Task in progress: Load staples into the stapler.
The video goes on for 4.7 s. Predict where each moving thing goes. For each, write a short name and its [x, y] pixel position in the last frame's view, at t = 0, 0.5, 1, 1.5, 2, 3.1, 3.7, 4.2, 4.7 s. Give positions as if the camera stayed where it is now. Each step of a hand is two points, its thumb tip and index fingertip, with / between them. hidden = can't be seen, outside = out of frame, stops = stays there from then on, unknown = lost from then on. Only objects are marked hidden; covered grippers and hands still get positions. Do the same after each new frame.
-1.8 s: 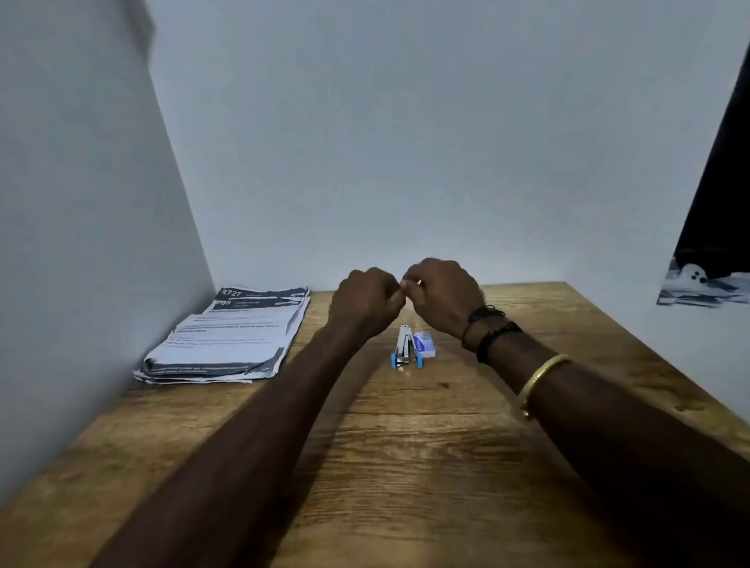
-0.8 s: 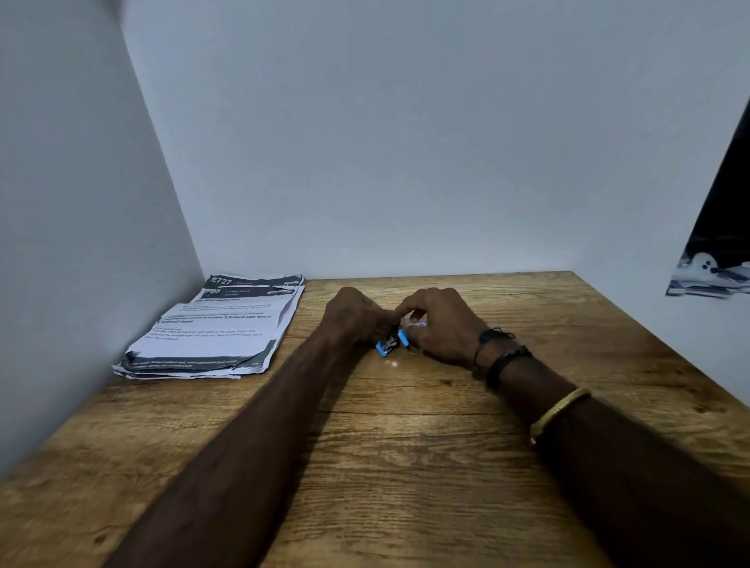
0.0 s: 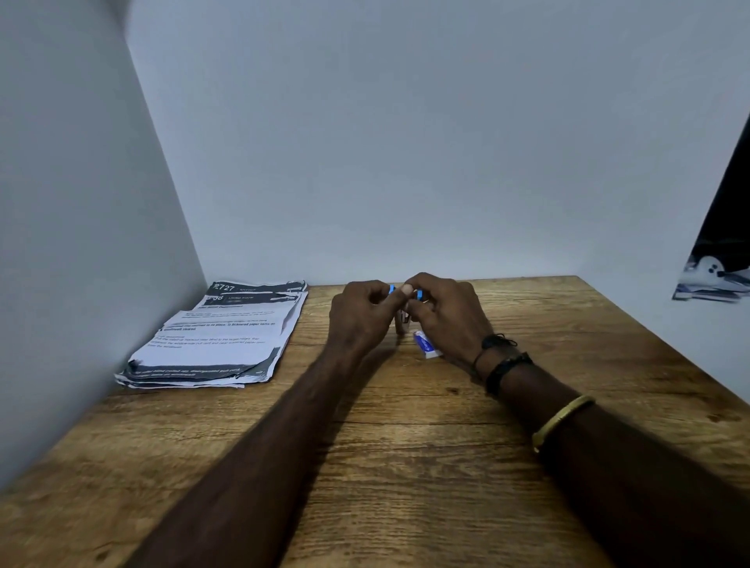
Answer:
metal stapler with blue tips: [403, 307] [403, 307] [402, 315] [411, 312] [411, 317] [406, 319] [397, 319] stops
left hand: [409, 281]/[402, 308] [395, 279]/[394, 305] [374, 312]/[375, 323] [413, 294]/[395, 325] [416, 300]/[402, 332] [405, 301]/[400, 311] [403, 325]/[396, 317] [404, 324]/[398, 320] [406, 324]/[401, 322]
right hand: [408, 298]/[402, 293] [412, 292]/[408, 291] [436, 298]/[429, 292] [421, 299]/[416, 298] [419, 301]/[418, 301] [436, 296]/[435, 298] [445, 297]/[431, 296] [439, 306]/[421, 304] [441, 304]/[424, 303]

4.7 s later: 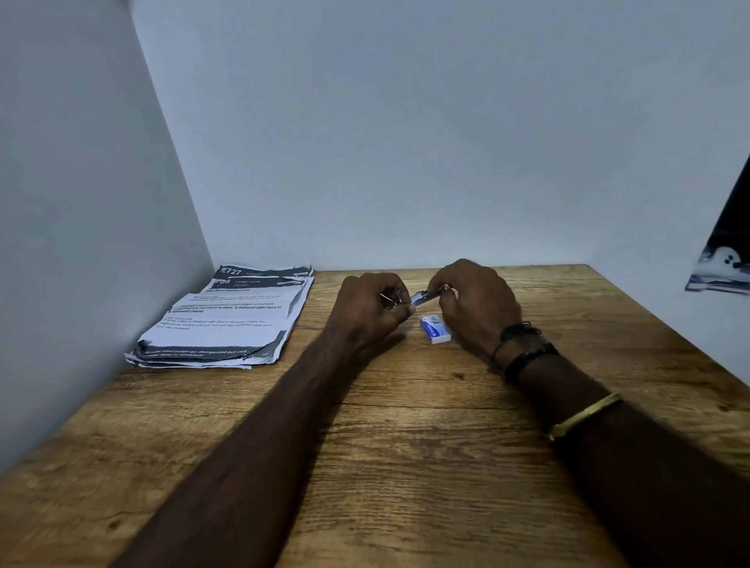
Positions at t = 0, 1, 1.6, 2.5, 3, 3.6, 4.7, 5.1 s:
metal stapler with blue tips: [407, 305] [402, 306] [388, 315] [374, 328] stops
small blue and white staple box: [436, 329] [436, 329] [432, 312] [426, 285] [405, 279] [402, 279] [391, 288] [392, 289]
short strip of staples: hidden [421, 303] [408, 340] stops
left hand: [413, 310]/[408, 307] [415, 312]/[412, 309] [398, 325]/[385, 319] [414, 275]/[400, 280] [407, 278]/[385, 278] [399, 265]/[384, 276] [392, 280]/[377, 285] [394, 284]/[377, 289]
right hand: [449, 289]/[432, 289] [424, 292]/[421, 302] [415, 335]/[417, 334] [413, 282]/[422, 263] [410, 290]/[411, 264] [406, 292]/[413, 272] [415, 287]/[412, 286] [417, 286]/[415, 289]

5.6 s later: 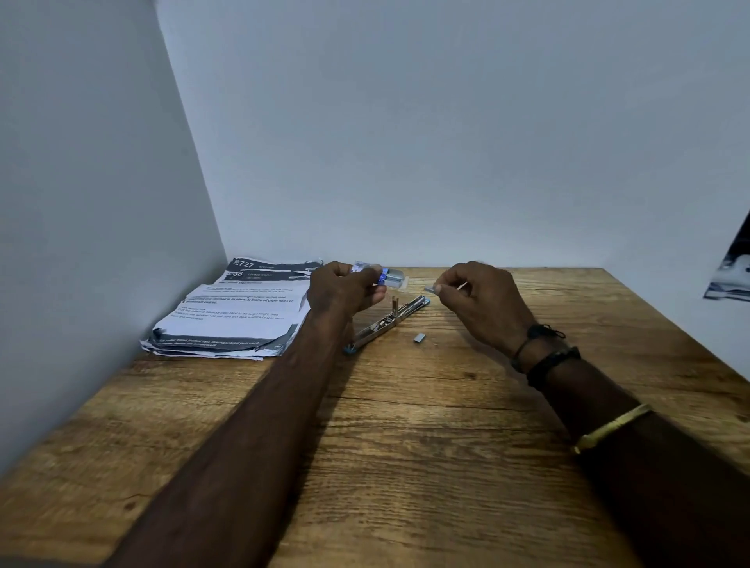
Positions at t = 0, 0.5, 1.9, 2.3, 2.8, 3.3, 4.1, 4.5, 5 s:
metal stapler with blue tips: [389, 323] [389, 323] [389, 323] [389, 323] [389, 323] [389, 323] [389, 323] [406, 311] [400, 306]
small blue and white staple box: [383, 276] [389, 277] [410, 290] [409, 290] [411, 290] [413, 290] [431, 291] [446, 317] [450, 321]
short strip of staples: [420, 337] [420, 337] [425, 302] hidden hidden hidden hidden hidden hidden
short strip of staples: [431, 289] [427, 327] stops
left hand: [380, 269]/[367, 274] [387, 272]/[373, 278] [416, 286]/[398, 288] [415, 285]/[396, 287] [410, 282]/[404, 279] [415, 282]/[411, 280] [412, 285]/[412, 285] [416, 314]/[393, 299] [401, 307]/[391, 302]
right hand: [438, 285]/[438, 292] [430, 324]/[422, 319] [430, 298]/[430, 299] [432, 301]/[421, 298] [427, 301]/[421, 288] [432, 299]/[428, 295] [436, 301]/[445, 297] [453, 324]/[459, 321] [424, 322]/[432, 325]

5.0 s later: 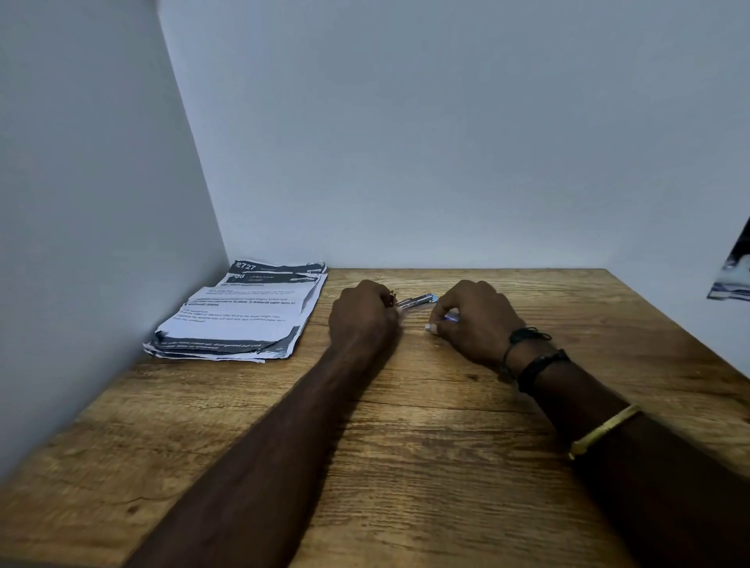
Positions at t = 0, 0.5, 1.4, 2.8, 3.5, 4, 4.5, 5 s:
metal stapler with blue tips: [402, 307] [412, 301] [415, 297] [418, 298] [423, 299] [426, 302] [405, 323] [429, 291]
short strip of staples: [430, 328] [426, 296] [429, 297] hidden hidden hidden hidden hidden
left hand: [403, 309]/[393, 303] [421, 299]/[418, 291] [423, 299]/[418, 293] [418, 293]/[429, 277] [420, 291]/[417, 308] [418, 300]/[418, 312] [403, 310]/[407, 312] [425, 306]/[432, 303]
right hand: [426, 323]/[434, 326] [432, 291]/[431, 290] [435, 296]/[428, 285] [449, 291]/[445, 288] [444, 293]/[440, 291] [445, 296]/[445, 290] [426, 331]/[417, 305] [423, 294]/[430, 277]

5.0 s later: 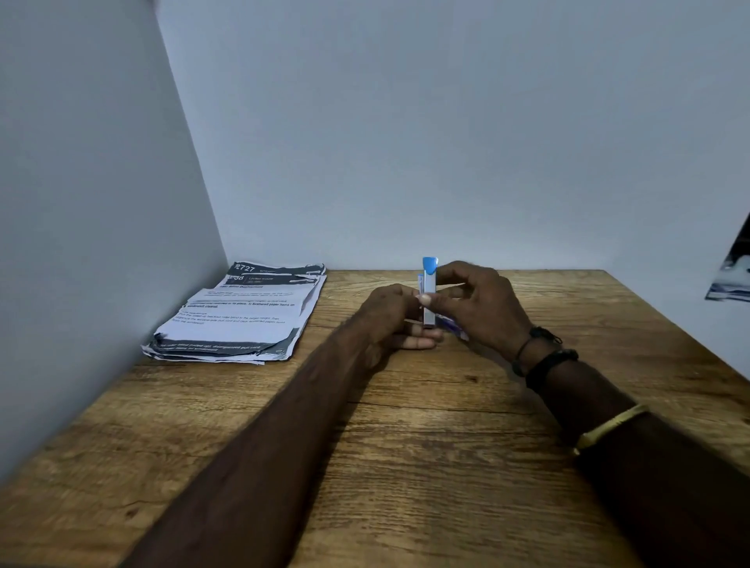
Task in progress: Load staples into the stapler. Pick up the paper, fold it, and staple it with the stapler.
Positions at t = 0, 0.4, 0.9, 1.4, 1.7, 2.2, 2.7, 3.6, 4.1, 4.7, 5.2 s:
metal stapler with blue tips: [429, 293] [437, 299] [438, 303] [437, 303] [436, 301] [429, 332] stops
printed sheet of paper: [232, 319] [232, 319] [232, 319] [232, 319] [232, 319] [232, 319] [232, 319] [214, 318] [229, 295] [287, 284] [362, 283]
left hand: [424, 307]/[432, 305] [435, 323]/[437, 310] [433, 331]/[438, 310] [432, 330]/[438, 309] [435, 328]/[437, 311] [400, 294]/[409, 301] [396, 295]/[396, 304] [255, 293]/[260, 270] [251, 260]/[252, 239] [257, 267]/[266, 262] [290, 251]/[293, 253]
right hand: [422, 296]/[429, 278] [436, 282]/[446, 262] [434, 289]/[453, 268] [433, 289]/[458, 272] [430, 287]/[452, 272] [409, 318]/[424, 304] [397, 307]/[398, 293] [271, 304]/[282, 278] [281, 265]/[278, 253] [324, 251]/[322, 243] [415, 249]/[416, 242]

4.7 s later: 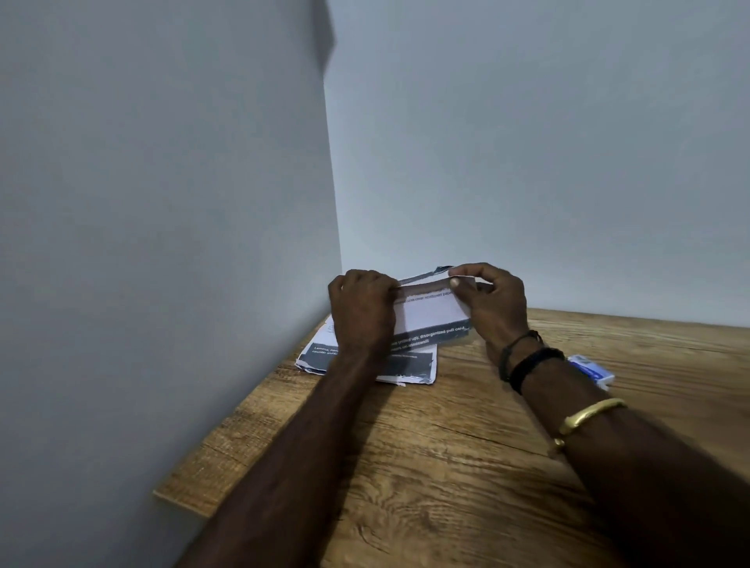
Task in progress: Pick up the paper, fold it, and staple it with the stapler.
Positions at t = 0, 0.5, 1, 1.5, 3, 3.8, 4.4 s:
metal stapler with blue tips: [556, 383] [556, 383] [556, 383] [552, 379] [542, 299] [551, 299] [556, 297]
printed sheet of paper: [416, 310] [493, 317] [555, 293] [548, 322] [586, 382] [590, 393] [587, 392]
left hand: [388, 292]/[395, 288] [420, 280]/[422, 282] [496, 288]/[486, 297] [501, 314]/[495, 311] [524, 323]/[519, 316] [533, 324]/[531, 318] [535, 317]/[528, 317]
right hand: [451, 282]/[451, 274] [548, 288]/[551, 281] [612, 317]/[604, 306] [540, 395]/[580, 383] [546, 295]/[543, 283] [553, 294]/[551, 283] [559, 291]/[557, 283]

